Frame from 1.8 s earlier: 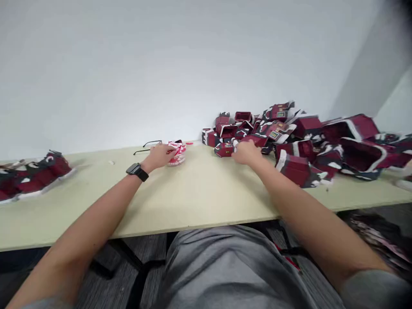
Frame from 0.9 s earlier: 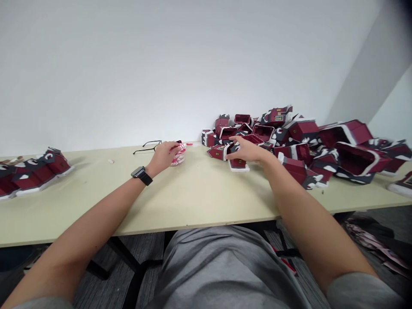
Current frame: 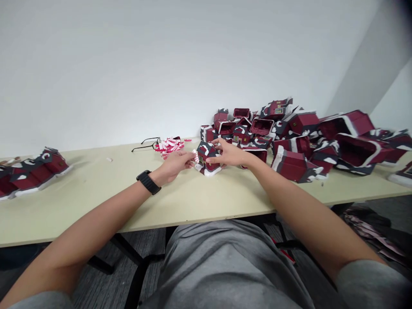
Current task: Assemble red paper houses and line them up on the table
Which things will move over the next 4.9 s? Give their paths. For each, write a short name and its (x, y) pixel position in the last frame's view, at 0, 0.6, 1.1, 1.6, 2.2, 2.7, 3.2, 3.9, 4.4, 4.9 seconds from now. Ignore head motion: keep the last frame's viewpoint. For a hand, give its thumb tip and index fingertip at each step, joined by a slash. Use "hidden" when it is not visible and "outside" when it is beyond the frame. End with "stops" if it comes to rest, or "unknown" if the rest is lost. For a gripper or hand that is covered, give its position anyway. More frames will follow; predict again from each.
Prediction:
red paper house with snowy roof: (208, 159) (208, 161) (208, 162) (206, 164) (202, 165) (167, 177) (107, 175) (34, 174) stops
red paper house with snowy roof: (221, 145) (221, 145) (221, 145) (221, 145) (221, 145) (221, 145) (221, 145) (210, 148) (214, 149) (208, 150)
left hand: (197, 154)/(195, 161) (197, 161)/(198, 160) (198, 167)/(198, 164) (199, 164)/(195, 164) (199, 164)/(198, 158) (167, 171)/(166, 159) unknown
right hand: (206, 162)/(209, 145) (207, 172)/(203, 148) (207, 175)/(201, 148) (204, 176)/(198, 147) (205, 179)/(196, 155) (201, 176)/(196, 153) (200, 173)/(195, 158) (217, 147)/(212, 144) (220, 151)/(217, 153) (208, 160)/(207, 164)

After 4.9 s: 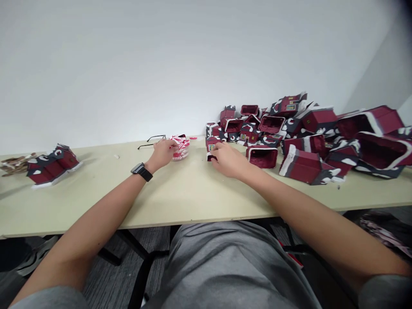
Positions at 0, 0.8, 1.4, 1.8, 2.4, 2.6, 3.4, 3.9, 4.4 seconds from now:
red paper house with snowy roof: (213, 149) (214, 157) (214, 156) (212, 156) (212, 157) (212, 157) (209, 157) (207, 161) (206, 161)
red and white striped paper awning: hidden (197, 169) (198, 166) (189, 190) (180, 195) (184, 191) (203, 156) stops
left hand: (177, 147)/(179, 152) (197, 165)/(196, 165) (197, 165)/(198, 168) (199, 157)/(198, 161) (187, 202)/(178, 197) (187, 194)/(186, 190) (201, 155)/(203, 156) stops
right hand: (214, 159)/(212, 163) (213, 164)/(215, 150) (214, 165)/(215, 149) (210, 164)/(211, 149) (211, 165)/(213, 144) (211, 165)/(213, 144) (209, 163)/(206, 153) (207, 167)/(202, 159) (206, 166)/(203, 160)

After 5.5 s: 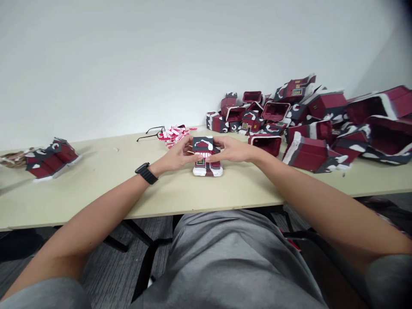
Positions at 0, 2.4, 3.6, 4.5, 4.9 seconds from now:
red paper house with snowy roof: (207, 156) outside hidden hidden hidden
red paper house with snowy roof: (265, 145) (265, 145) (261, 146) (249, 155) (222, 143)
red and white striped paper awning: hidden hidden (127, 163) (147, 143) (200, 137)
right hand: (205, 161)/(200, 149) (204, 155)/(201, 144) (255, 144)/(256, 145) (253, 149)/(248, 151) (222, 143)/(216, 138)

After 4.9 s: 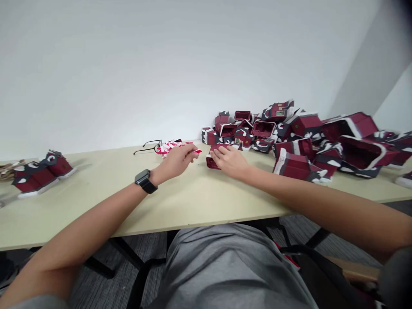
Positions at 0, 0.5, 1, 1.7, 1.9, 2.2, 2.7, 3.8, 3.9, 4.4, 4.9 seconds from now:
red paper house with snowy roof: (217, 158) (217, 168) (213, 166) (216, 168) (213, 170) (215, 170) (215, 170) (209, 162) (208, 164) (152, 175) (85, 152)
red and white striped paper awning: (197, 152) (194, 158) (192, 154) (197, 160) (204, 162) (205, 163) (206, 162) (201, 156) hidden hidden hidden
left hand: (196, 152)/(197, 157) (196, 160)/(199, 159) (196, 157)/(195, 156) (201, 162)/(201, 160) (203, 165)/(208, 160) (201, 167)/(210, 160) (199, 164)/(211, 159) (203, 159)/(205, 146) (210, 164)/(203, 140) (154, 167)/(153, 159) (120, 160)/(114, 172)
right hand: (217, 157)/(211, 152) (213, 168)/(210, 146) (222, 164)/(210, 147) (220, 175)/(212, 146) (218, 172)/(208, 157) (219, 170)/(210, 158) (218, 166)/(211, 158) (211, 165)/(205, 145) (207, 172)/(202, 143) (210, 167)/(204, 149) (208, 164)/(205, 158)

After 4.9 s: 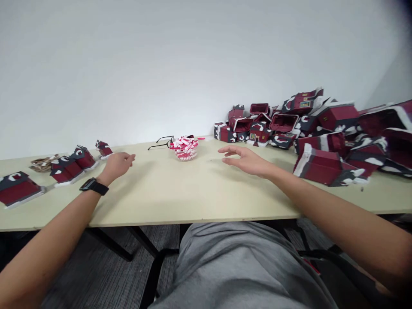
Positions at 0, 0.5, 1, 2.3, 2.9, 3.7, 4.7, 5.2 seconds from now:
red paper house with snowy roof: (322, 166) (322, 166) (304, 162) (244, 149) (243, 152) (242, 153) (243, 153) (239, 160)
red and white striped paper awning: hidden hidden hidden hidden (211, 170) (212, 171) (215, 173) (219, 153)
left hand: (136, 155)/(131, 165) (188, 144)/(191, 141) (189, 147)/(187, 152) (186, 137)/(184, 144) (209, 167)/(208, 164) (213, 170)/(212, 171) (215, 173)/(220, 175) (218, 155)/(218, 155)
right hand: (222, 159)/(218, 154) (231, 159)/(227, 156) (293, 166)/(286, 141) (243, 147)/(239, 127) (235, 162)/(235, 132) (235, 163)/(234, 135) (235, 164)/(234, 135) (236, 163)/(227, 146)

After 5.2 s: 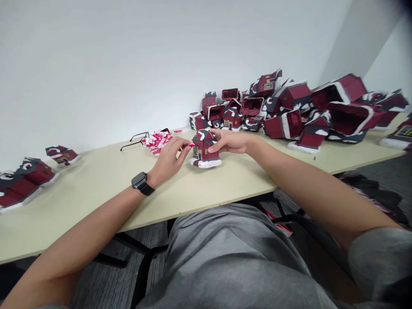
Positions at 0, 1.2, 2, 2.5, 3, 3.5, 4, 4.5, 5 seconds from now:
red paper house with snowy roof: (205, 149) (201, 155) (115, 180) (28, 202) outside hidden hidden hidden hidden
red paper house with snowy roof: (252, 106) (252, 106) (252, 106) (252, 106) (252, 106) (250, 103) (263, 95) (219, 101) (190, 132)
left hand: (190, 147)/(191, 147) (187, 152)/(200, 151) (118, 172)/(121, 163) unknown
right hand: (208, 153)/(199, 136) (205, 153)/(196, 145) (195, 151)/(190, 127) (195, 153)/(191, 132) (197, 154)/(193, 139) (230, 116)/(230, 99) (254, 100)/(248, 102) (215, 96)/(213, 97) (205, 116)/(195, 127)

